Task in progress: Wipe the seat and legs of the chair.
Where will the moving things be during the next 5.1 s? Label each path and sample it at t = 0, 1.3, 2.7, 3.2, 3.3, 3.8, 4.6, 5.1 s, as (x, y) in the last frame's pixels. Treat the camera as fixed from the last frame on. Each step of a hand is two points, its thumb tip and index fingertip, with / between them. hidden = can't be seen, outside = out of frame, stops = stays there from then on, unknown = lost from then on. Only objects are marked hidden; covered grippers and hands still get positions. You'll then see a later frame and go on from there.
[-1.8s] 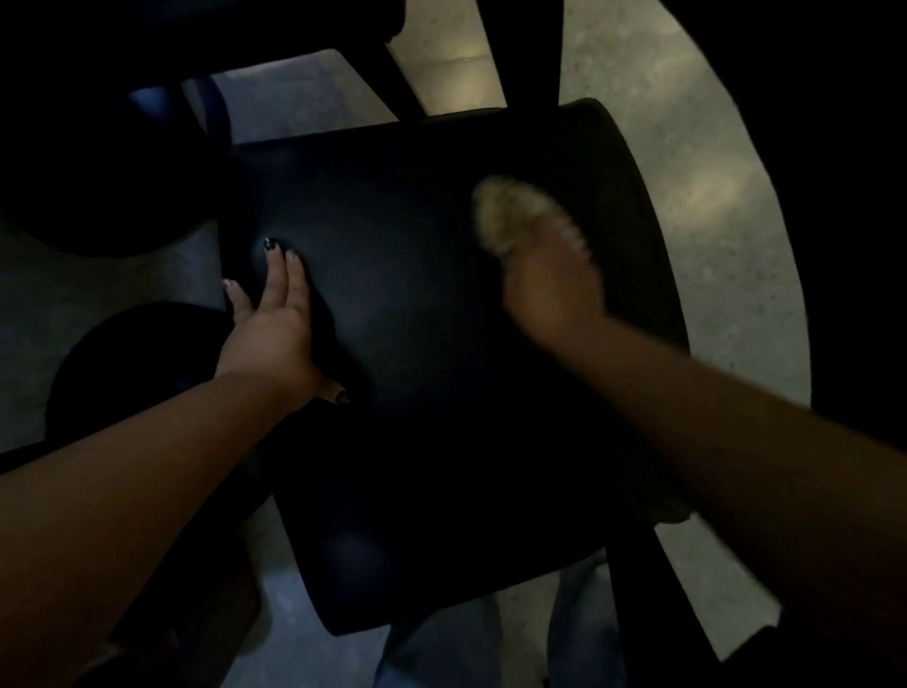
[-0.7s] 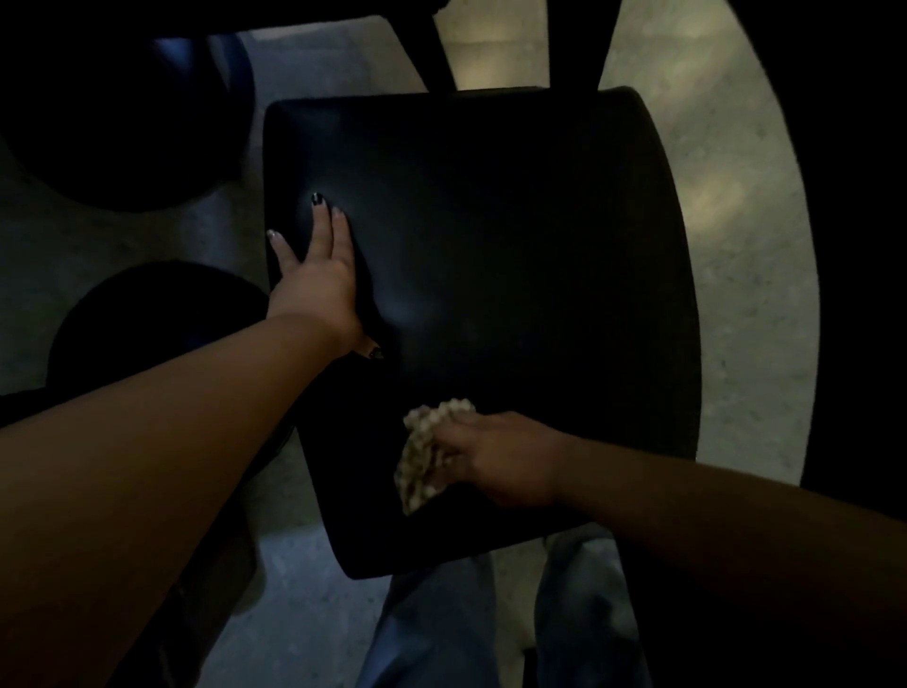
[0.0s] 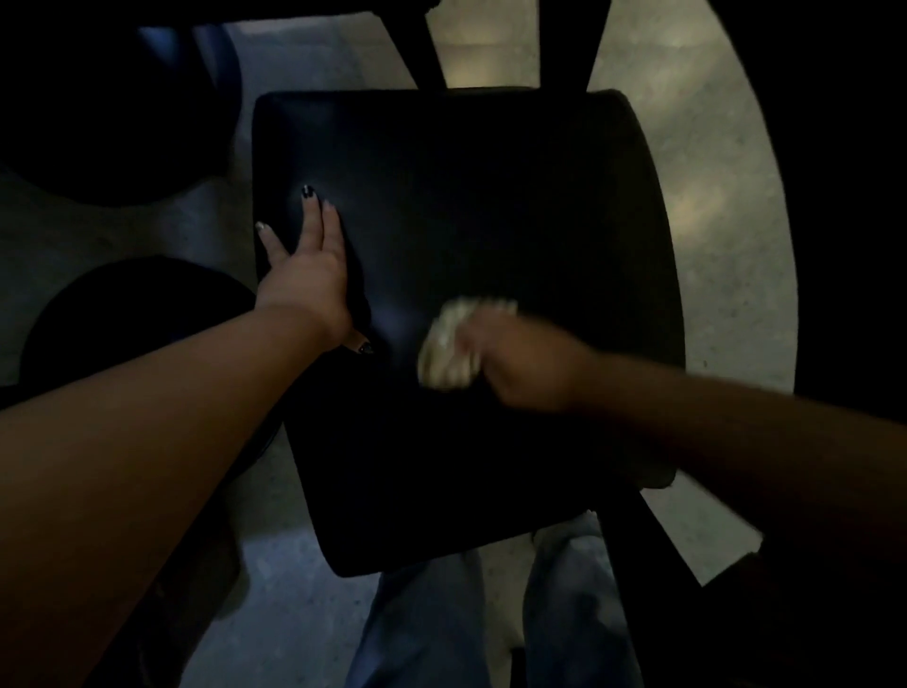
green and cream checkered cloth: (456, 342) (603, 168) (596, 251) (559, 245) (550, 138) (458, 355) (345, 148) (346, 380)
left hand: (370, 348)/(324, 201) (482, 358)/(491, 230) (484, 361)/(493, 229) (474, 359)/(459, 222) (440, 360)/(418, 220) (417, 357)/(344, 211) (345, 380)/(256, 308) (306, 450)/(283, 397)
right hand: (476, 361)/(453, 361) (598, 180)/(605, 157) (575, 285)/(589, 248) (562, 240)/(580, 262) (566, 188)/(558, 160) (489, 370)/(447, 348) (397, 193)/(361, 148) (399, 406)/(355, 402)

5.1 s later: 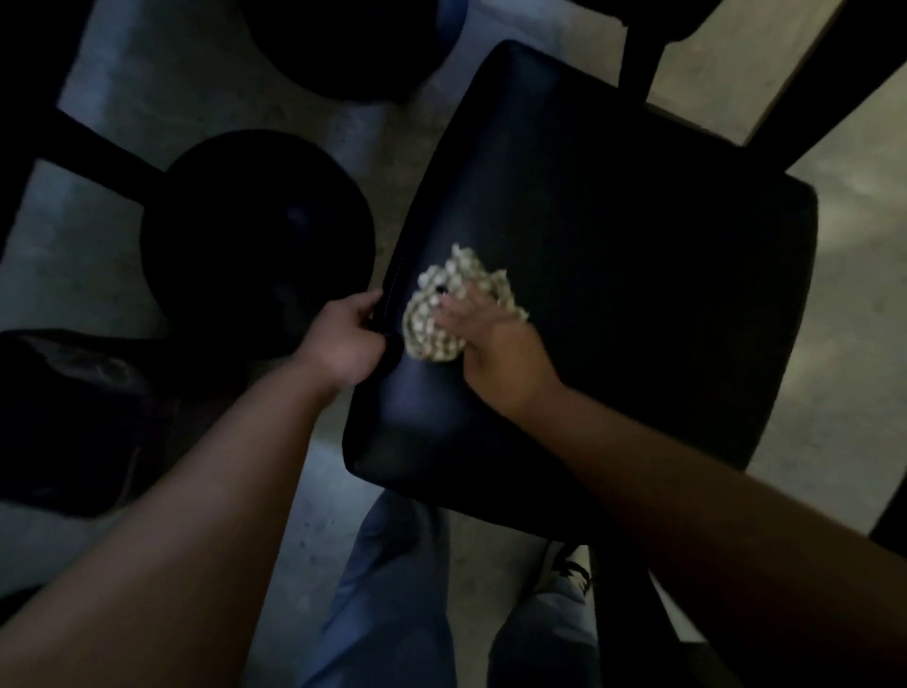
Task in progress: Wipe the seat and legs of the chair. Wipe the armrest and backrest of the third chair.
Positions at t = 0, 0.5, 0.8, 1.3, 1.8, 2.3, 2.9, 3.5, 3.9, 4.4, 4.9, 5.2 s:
green and cream checkered cloth: (451, 304) (428, 528) outside hidden hidden hidden hidden hidden hidden hidden hidden hidden
left hand: (381, 346)/(384, 293) (372, 497)/(349, 451) outside unknown
right hand: (482, 350)/(446, 326) (462, 497)/(421, 502) outside unknown

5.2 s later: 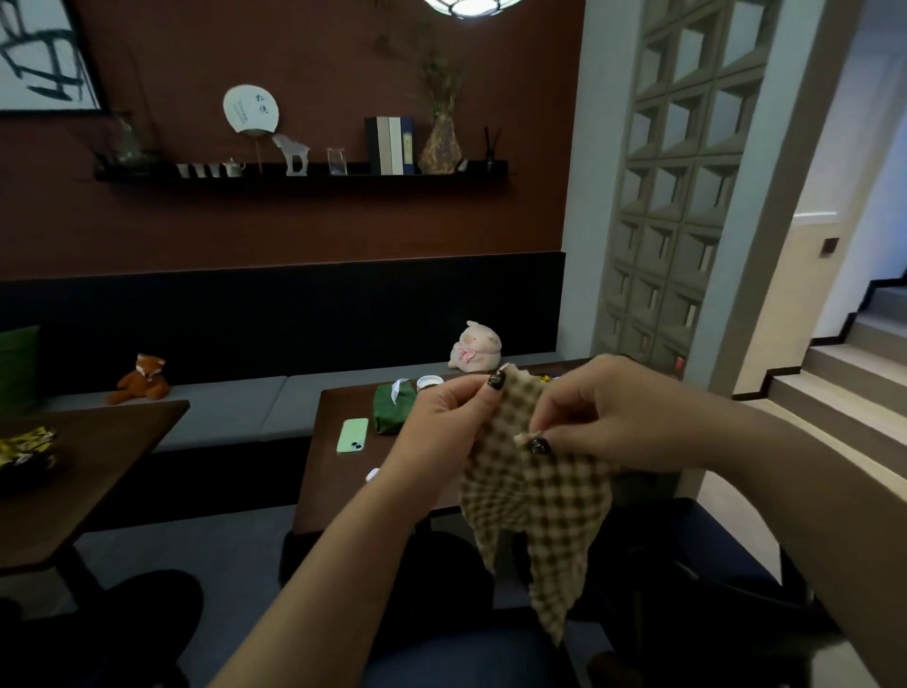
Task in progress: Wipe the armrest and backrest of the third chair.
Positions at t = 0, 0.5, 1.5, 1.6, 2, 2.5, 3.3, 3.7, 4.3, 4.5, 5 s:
green and cream checkered cloth: (539, 496) (560, 516) (531, 441) (532, 439) (553, 446) (562, 432) (548, 493) (534, 478) (555, 496) (552, 528) (616, 547)
left hand: (503, 378)/(527, 389) (519, 392)/(557, 390) (505, 481)/(476, 432) (496, 470)/(485, 424) (529, 484)/(524, 454) (516, 483)/(508, 499) (480, 498)/(451, 489) (445, 438)/(442, 459) (503, 448)/(501, 457) (528, 454)/(543, 448) (594, 519)/(594, 501)
right hand: (530, 439)/(521, 446) (538, 372)/(531, 365) (536, 324)/(534, 329) (533, 326)/(530, 329) (537, 327)/(534, 330) (585, 309)/(582, 318) (637, 393)/(633, 397) (623, 423)/(622, 431) (605, 415)/(609, 417) (555, 452)/(554, 452) (635, 527)/(641, 492)

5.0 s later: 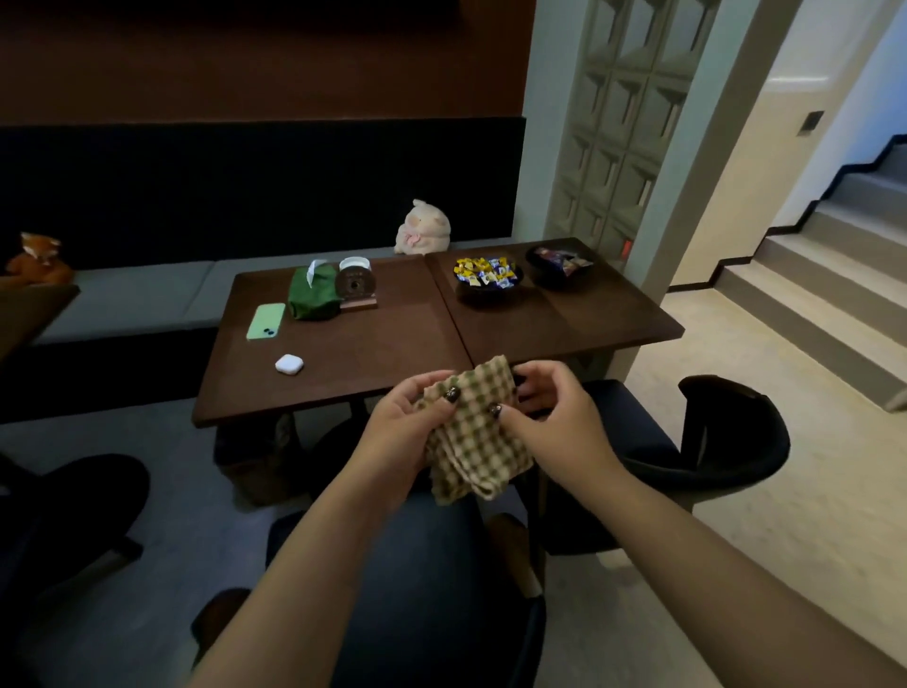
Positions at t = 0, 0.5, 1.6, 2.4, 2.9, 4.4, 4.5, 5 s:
green and cream checkered cloth: (475, 430) (573, 487) (515, 513) (498, 458) (493, 433) outside outside hidden
black padded chair with wooden armrests: (425, 596) (425, 596) (372, 568) (365, 540) (381, 564) stops
left hand: (455, 401)/(459, 382) (477, 510)/(483, 502) (487, 540)/(487, 579) (467, 495)/(472, 517) (445, 460)/(450, 456) outside outside outside
right hand: (497, 409)/(510, 372) (564, 499)/(574, 498) (488, 551)/(487, 535) (470, 486)/(475, 477) (494, 430)/(487, 433) unknown

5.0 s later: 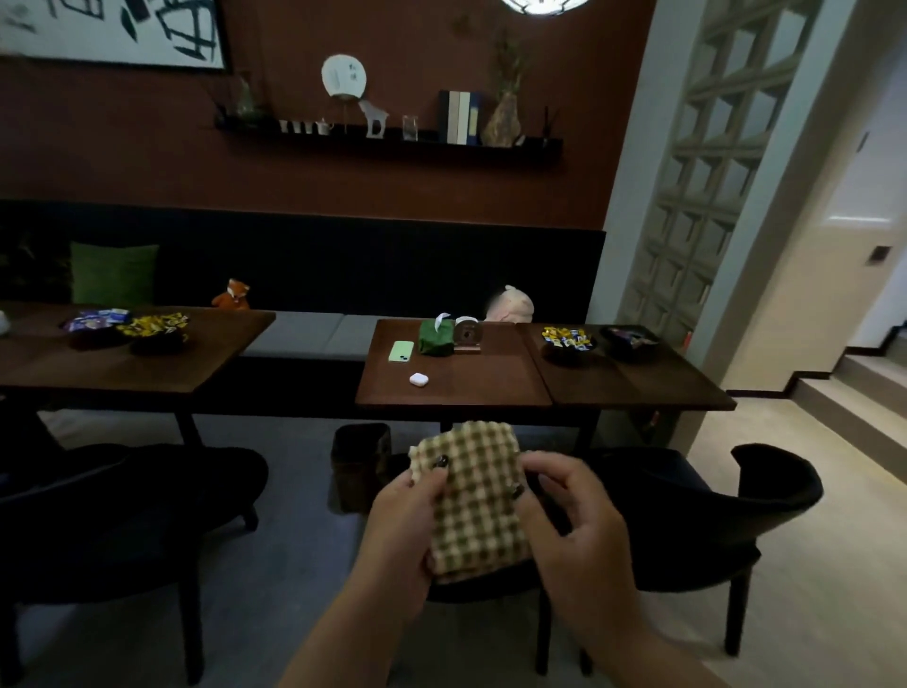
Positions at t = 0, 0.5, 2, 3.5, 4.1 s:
green and cream checkered cloth: (472, 496) (421, 555) (146, 419) (149, 469) (143, 469)
left hand: (441, 470)/(461, 467) (371, 514)/(387, 521) (77, 438)/(83, 439) (115, 477)/(117, 478) (114, 487)/(117, 482)
right hand: (513, 485)/(514, 458) (433, 539)/(423, 534) (152, 413)/(146, 416) (146, 461)/(158, 464) (144, 461)/(154, 461)

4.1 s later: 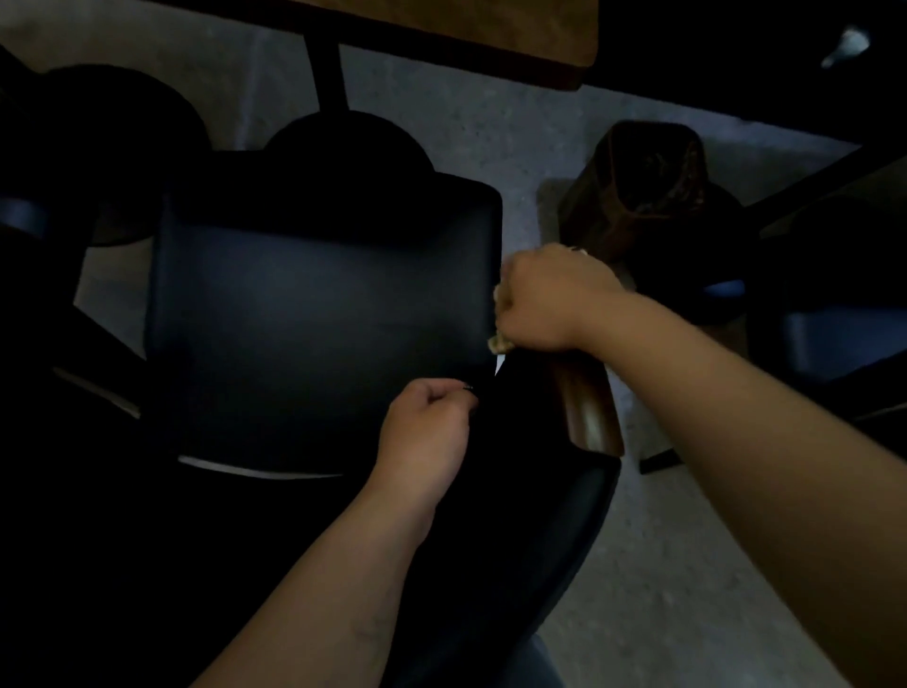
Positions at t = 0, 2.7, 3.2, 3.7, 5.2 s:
green and cream checkered cloth: (500, 333) hidden (582, 340) (591, 247) (552, 308)

